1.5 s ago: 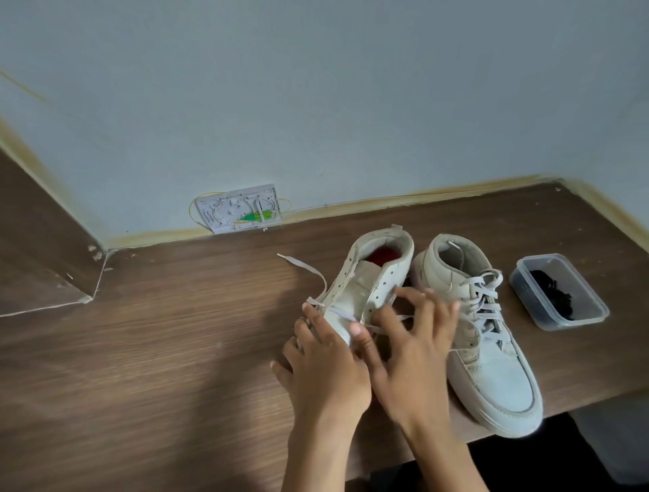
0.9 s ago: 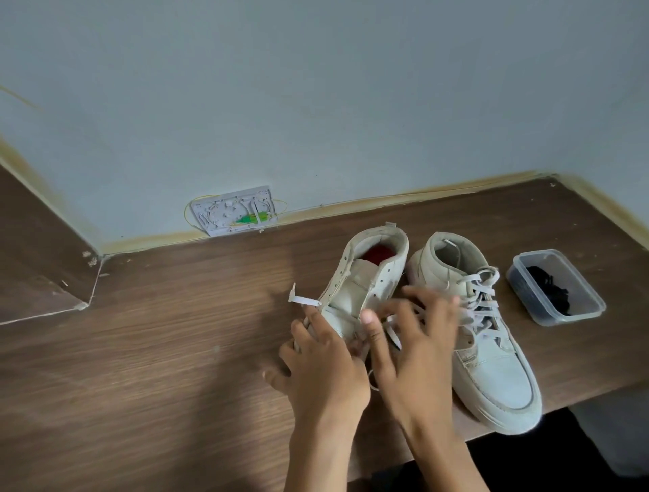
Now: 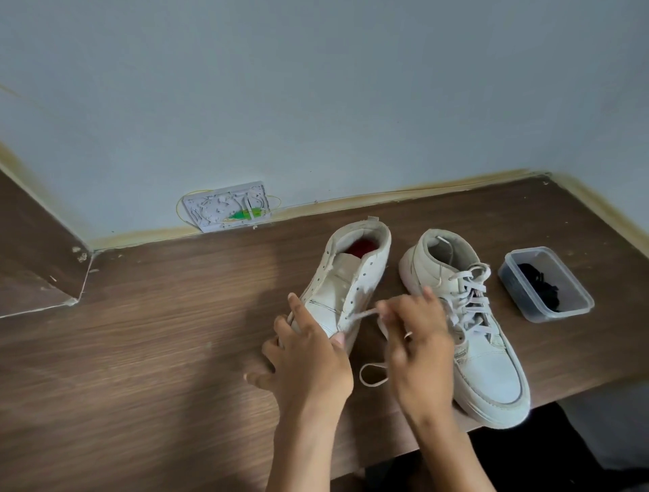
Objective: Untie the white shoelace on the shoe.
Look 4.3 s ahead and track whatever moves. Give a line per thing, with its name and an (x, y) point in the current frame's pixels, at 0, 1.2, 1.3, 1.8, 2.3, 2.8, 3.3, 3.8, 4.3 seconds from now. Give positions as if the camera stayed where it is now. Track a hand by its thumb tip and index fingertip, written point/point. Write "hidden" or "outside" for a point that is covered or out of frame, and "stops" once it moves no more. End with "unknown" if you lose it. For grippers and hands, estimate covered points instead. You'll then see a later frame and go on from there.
white high-top sneaker: (333, 299) (282, 299) stops
white flat shoelace: (381, 340) (423, 334) (426, 337) (394, 344) (393, 346) (387, 345) (421, 342) (627, 323) (634, 24)
left hand: (332, 330)/(285, 291) (376, 342)/(394, 336) (369, 336)/(380, 324) (360, 273)/(368, 256) (347, 301)/(354, 305) (352, 280)/(359, 284) (450, 223)/(453, 212) outside/(612, 102) unknown
right hand: (390, 310)/(378, 317) (482, 291)/(484, 290) (484, 294)/(486, 294) (434, 297)/(431, 288) (428, 299)/(430, 293) (410, 289)/(411, 282) (448, 224)/(448, 204) (623, 3)/outside outside

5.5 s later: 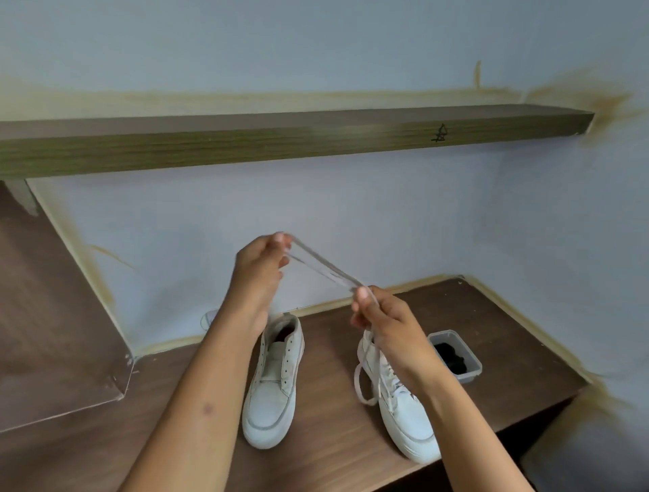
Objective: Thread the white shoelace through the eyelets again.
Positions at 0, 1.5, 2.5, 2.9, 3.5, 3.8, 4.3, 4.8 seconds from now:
white high-top sneaker: (273, 382) (273, 382) (294, 381) (300, 378) stops
white high-top sneaker: (401, 394) (401, 394) (396, 385) (355, 392) stops
white flat shoelace: (343, 282) (287, 406) (231, 405) stops
white flat shoelace: (391, 377) (391, 377) (391, 377) (361, 368) (349, 356) (349, 354) (353, 364) (355, 367)
left hand: (280, 231)/(295, 240) (280, 353)/(291, 363) (303, 365)/(273, 345) (357, 360)/(359, 346) (341, 356)/(342, 354) (352, 351)/(356, 352) (338, 339)/(347, 337) (313, 336)/(319, 335)
right hand: (360, 286)/(350, 311) (311, 365)/(300, 359) (382, 387)/(416, 364) (346, 391)/(365, 374) (351, 360)/(352, 342) (344, 369)/(345, 342) (393, 349)/(391, 344) (414, 359)/(397, 359)

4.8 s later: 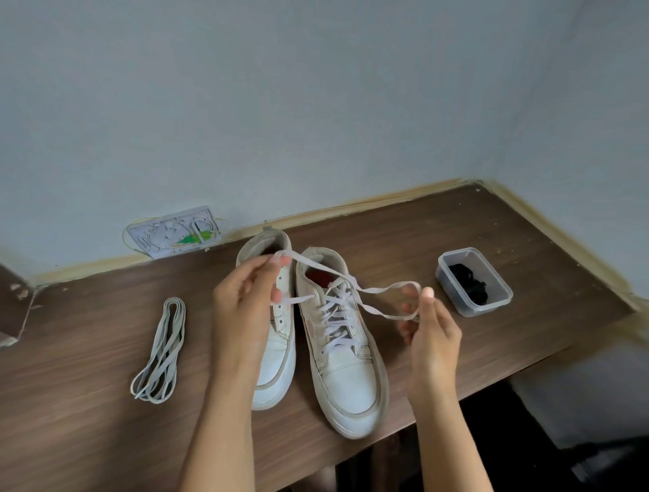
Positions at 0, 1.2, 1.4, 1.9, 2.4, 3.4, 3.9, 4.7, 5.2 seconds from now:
white flat shoelace: (343, 301) (332, 296) (332, 297) (330, 307) (337, 303) (332, 305) (330, 303) (334, 302) (361, 322)
left hand: (277, 258)/(288, 256) (209, 263)/(213, 250) (220, 279)/(213, 247) (332, 299)/(324, 268) (336, 310)/(325, 276) (331, 304)/(315, 255) (329, 311)/(322, 278) (334, 309)/(323, 278) (334, 302)/(340, 280)
right hand: (428, 288)/(403, 288) (388, 295)/(391, 295) (403, 294)/(406, 300) (341, 303)/(338, 283) (365, 289)/(362, 276) (346, 294)/(336, 290) (331, 292)/(323, 291) (357, 297)/(346, 290) (424, 312)/(431, 292)

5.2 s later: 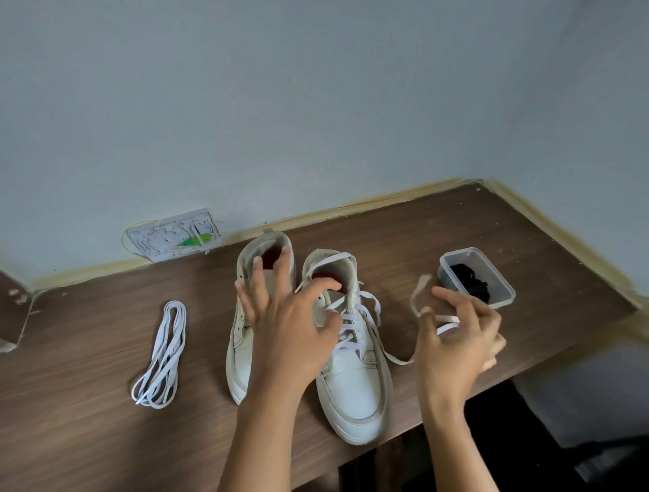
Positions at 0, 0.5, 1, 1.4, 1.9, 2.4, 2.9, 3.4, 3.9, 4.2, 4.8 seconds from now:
white high-top sneaker: (346, 345) (344, 347) (340, 341) (341, 342) (341, 340) (339, 340) (340, 339) (340, 339) (339, 338) (340, 337) (338, 332)
white flat shoelace: (363, 325) (359, 323) (350, 316) (350, 314) (351, 314) (346, 307) (350, 313) (348, 312) (346, 313) (347, 316) (343, 310)
left hand: (336, 305)/(341, 283) (341, 295)/(346, 297) (333, 279)/(337, 271) (334, 288)/(338, 290) (337, 285)/(341, 281) (267, 250)/(273, 247) (327, 289)/(337, 291) (290, 249)/(285, 235) (288, 268)/(299, 260) (324, 285)/(332, 276) (314, 288)/(324, 296)
right hand: (427, 314)/(433, 293) (313, 365)/(366, 328) (311, 358)/(363, 308) (311, 360)/(362, 305) (315, 359)/(361, 304) (311, 357)/(360, 303) (319, 361)/(361, 301) (312, 353)/(362, 300) (311, 354)/(361, 301) (312, 353)/(361, 302) (310, 346)/(362, 299)

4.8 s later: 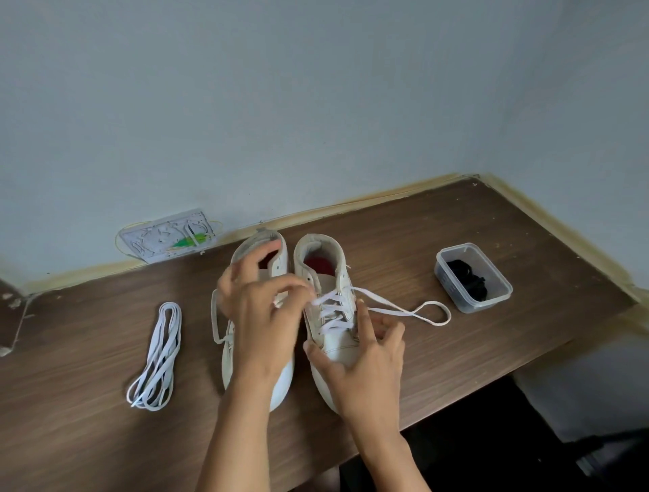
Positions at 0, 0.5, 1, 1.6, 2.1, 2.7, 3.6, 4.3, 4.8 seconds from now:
white flat shoelace: (337, 308) (341, 308) (329, 300) (336, 307) (336, 305) (325, 299) (325, 305) (327, 305) (335, 302)
left hand: (307, 286)/(317, 294) (332, 308)/(337, 300) (254, 253)/(251, 242) (314, 278)/(326, 279) (324, 279)/(326, 268) (275, 251)/(271, 249) (267, 253)/(272, 252) (327, 318)/(327, 255) (340, 321)/(315, 260)
right hand: (305, 345)/(358, 296) (324, 348)/(355, 297) (303, 344)/(353, 296) (310, 346)/(353, 295) (308, 345)/(356, 290) (304, 343)/(356, 293) (303, 341)/(356, 294) (339, 292)/(333, 274) (377, 279)/(368, 282)

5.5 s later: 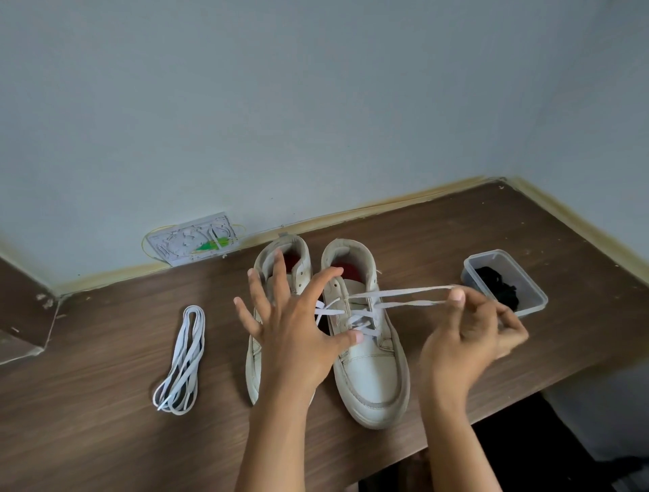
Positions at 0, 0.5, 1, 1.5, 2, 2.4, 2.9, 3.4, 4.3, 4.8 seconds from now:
white flat shoelace: (371, 307) (347, 314) (362, 310) (375, 309) (364, 316) (387, 322) (369, 326) (373, 315) (379, 313) (382, 315)
right hand: (458, 290)/(452, 291) (358, 306)/(351, 302) (388, 289)/(387, 272) (449, 290)/(444, 293) (354, 309)/(348, 303) (473, 295)/(473, 294) (355, 312)/(355, 290) (408, 296)/(400, 297) (429, 287)/(425, 277) (437, 296)/(428, 296)

